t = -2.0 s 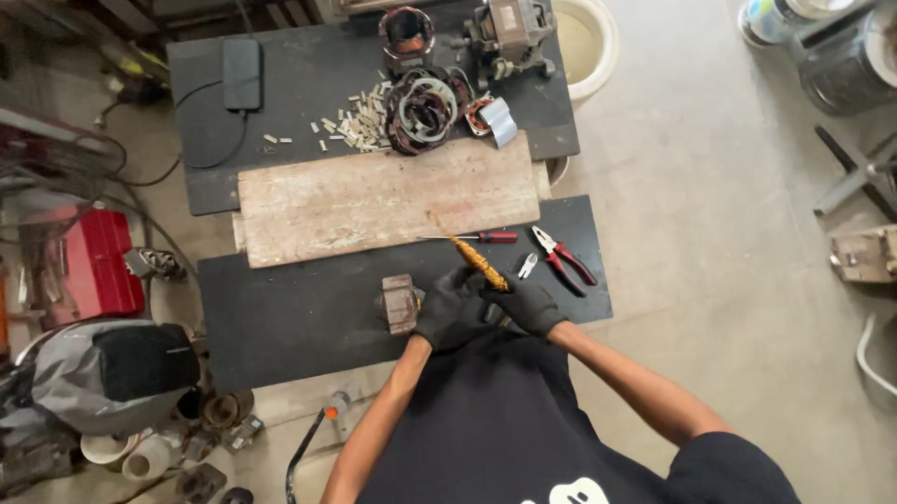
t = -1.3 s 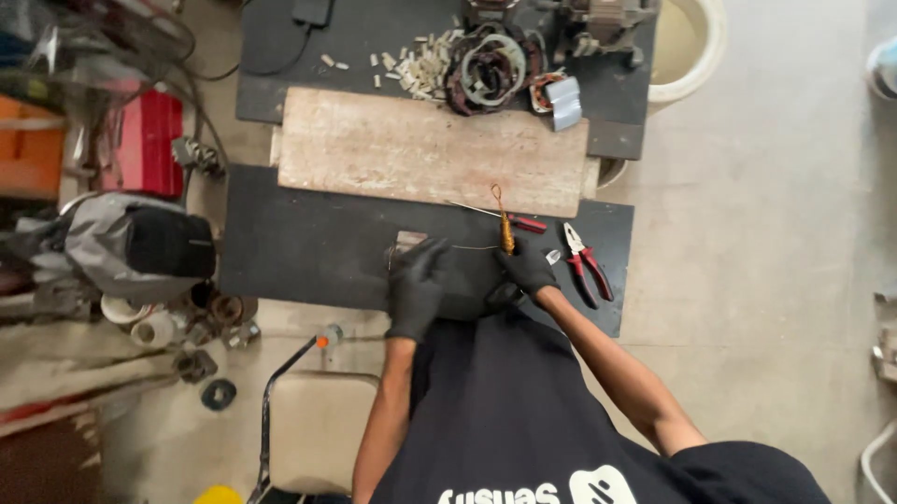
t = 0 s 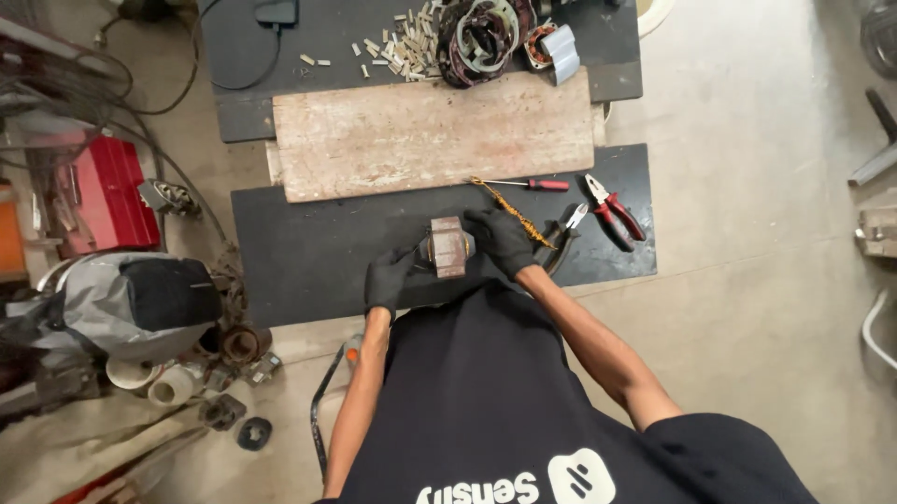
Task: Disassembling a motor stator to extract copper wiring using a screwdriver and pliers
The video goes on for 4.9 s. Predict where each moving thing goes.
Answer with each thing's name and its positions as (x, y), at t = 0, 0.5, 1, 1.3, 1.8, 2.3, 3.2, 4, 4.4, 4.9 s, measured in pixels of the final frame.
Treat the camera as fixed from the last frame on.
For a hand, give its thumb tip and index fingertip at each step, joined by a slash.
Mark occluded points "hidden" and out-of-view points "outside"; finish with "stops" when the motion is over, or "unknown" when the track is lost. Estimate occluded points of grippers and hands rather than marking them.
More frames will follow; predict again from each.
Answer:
left hand: (415, 251)/(414, 248) (429, 262)/(427, 263) (423, 232)/(414, 233) (418, 237)/(421, 238) (428, 263)/(427, 255) (433, 237)/(426, 228) (428, 242)/(424, 232) (419, 264)/(417, 256) (425, 247)/(420, 236) (421, 263)/(424, 253)
right hand: (469, 226)/(467, 213) (474, 239)/(475, 229) (473, 238)/(473, 230) (448, 237)/(449, 228) (459, 244)/(462, 231) (451, 231)/(450, 227) (452, 231)/(453, 225) (465, 245)/(465, 233) (449, 229)/(451, 219) (467, 244)/(467, 233)

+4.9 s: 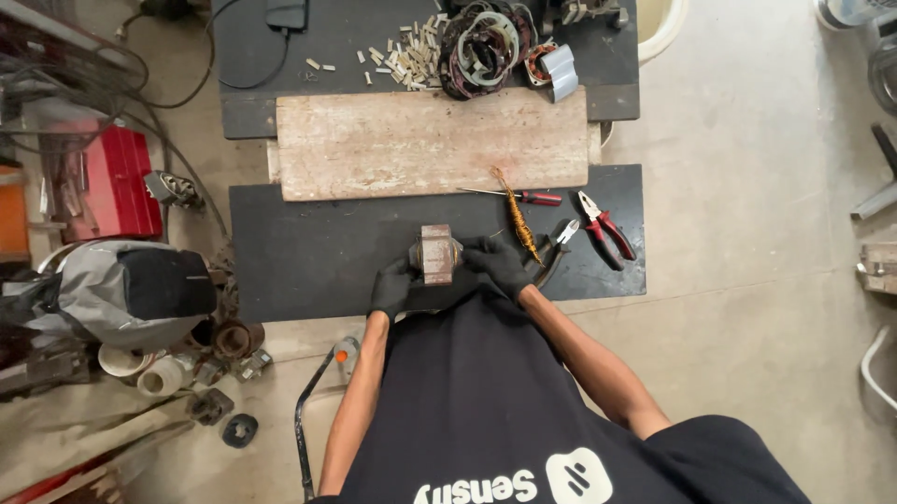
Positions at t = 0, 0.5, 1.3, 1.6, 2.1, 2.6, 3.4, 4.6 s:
left hand: (413, 270)/(416, 260) (420, 265)/(419, 257) (409, 262)/(406, 255) (416, 277)/(418, 266) (414, 250)/(412, 248) (418, 267)/(416, 260) (419, 254)/(413, 240) (409, 254)/(406, 252)
right hand: (457, 253)/(458, 243) (454, 255)/(456, 239) (469, 236)/(467, 234) (459, 254)/(461, 243) (449, 241)/(449, 233) (473, 254)/(471, 245) (444, 244)/(447, 234) (459, 242)/(456, 234)

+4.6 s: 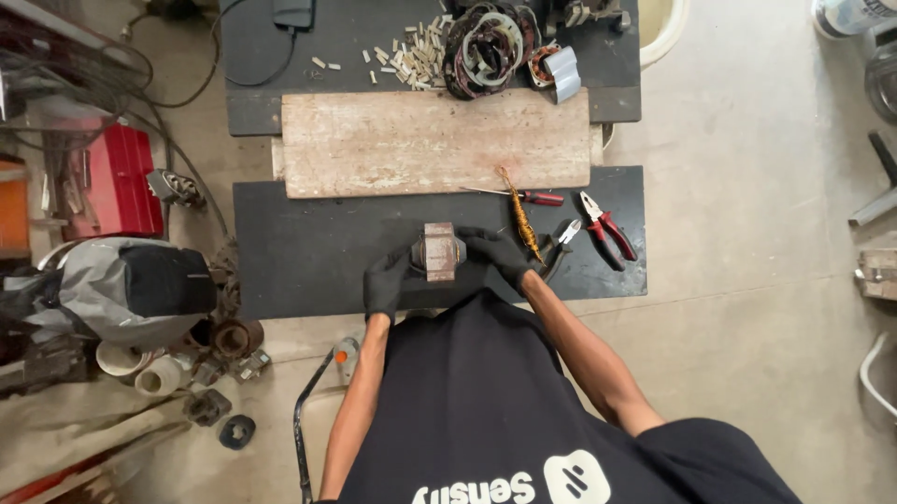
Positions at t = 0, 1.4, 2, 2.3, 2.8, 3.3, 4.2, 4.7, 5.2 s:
left hand: (410, 251)/(408, 249) (421, 271)/(422, 262) (421, 245)/(414, 240) (417, 272)/(419, 264) (427, 245)/(422, 242) (411, 257)/(409, 255) (424, 245)/(418, 236) (421, 276)/(423, 267) (422, 247)/(417, 242)
right hand: (461, 238)/(457, 230) (458, 256)/(460, 246) (447, 240)/(448, 231) (456, 253)/(455, 240) (442, 234)/(448, 225) (465, 239)/(465, 232) (443, 236)/(445, 230) (458, 255)/(460, 242) (455, 235)/(457, 227)

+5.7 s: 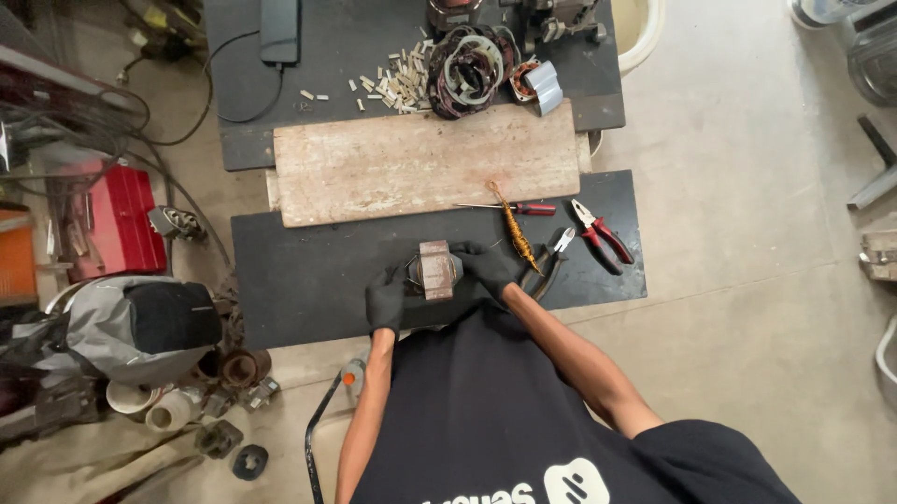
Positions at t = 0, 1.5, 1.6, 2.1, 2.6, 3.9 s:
loose copper wire coil: hidden hidden hidden (463, 259) (494, 263) (478, 283)
left hand: (405, 261)/(404, 262) (416, 281)/(415, 277) (420, 283)/(419, 278) (418, 284)/(422, 272) (398, 275)/(397, 281) (506, 298)/(481, 275)
right hand: (444, 253)/(445, 247) (462, 254)/(464, 247) (455, 264)/(456, 253) (446, 269)/(445, 243) (493, 251)/(497, 234) (480, 269)/(479, 282)

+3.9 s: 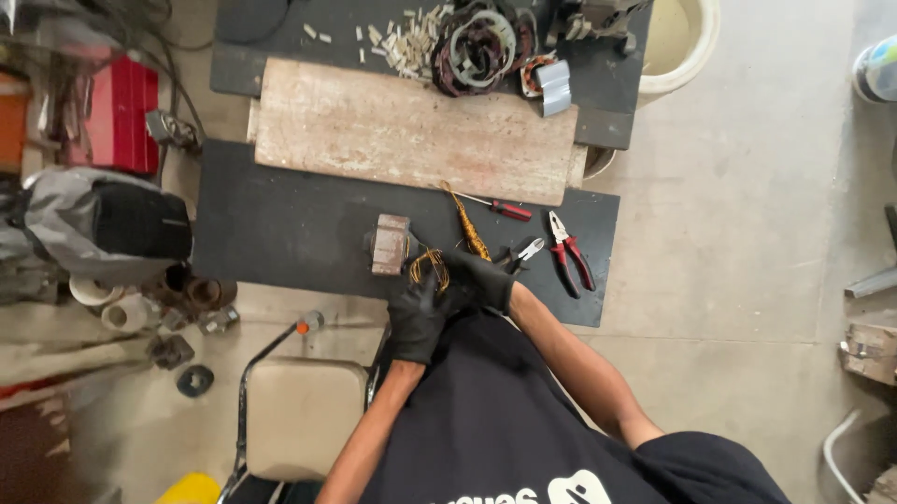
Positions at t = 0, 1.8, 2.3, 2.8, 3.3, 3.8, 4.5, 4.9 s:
wound copper wire bundle: (469, 230) outside outside outside outside outside outside outside
left hand: (453, 291)/(434, 262) outside outside outside outside outside outside outside
right hand: (433, 256)/(431, 268) outside outside outside outside outside outside outside

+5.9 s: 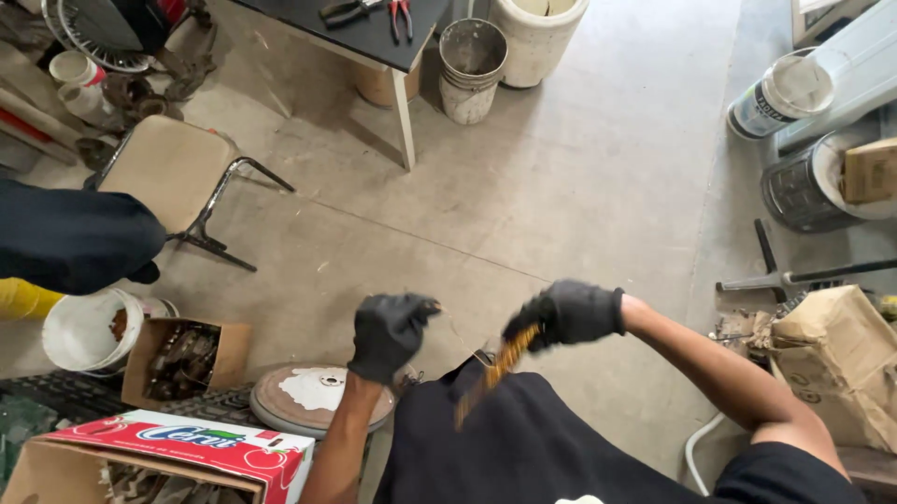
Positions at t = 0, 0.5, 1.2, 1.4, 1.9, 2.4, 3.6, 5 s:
wound copper wire bundle: (507, 357) (487, 352) (489, 307) (472, 281) (501, 219) (494, 330) (515, 252) (500, 290)
left hand: (421, 312)/(436, 309) (449, 330)/(456, 327) (446, 336)/(453, 337) (448, 330)/(456, 335) (467, 349)/(450, 361) (414, 300)/(431, 300) (464, 350)/(465, 354) (435, 357)/(454, 356)
right hand: (525, 350)/(502, 334) (510, 347)/(478, 321) (518, 308)/(519, 298) (502, 295)/(493, 268) (521, 243)/(521, 202) (508, 336)/(489, 301) (535, 280)/(535, 238) (517, 301)/(495, 263)

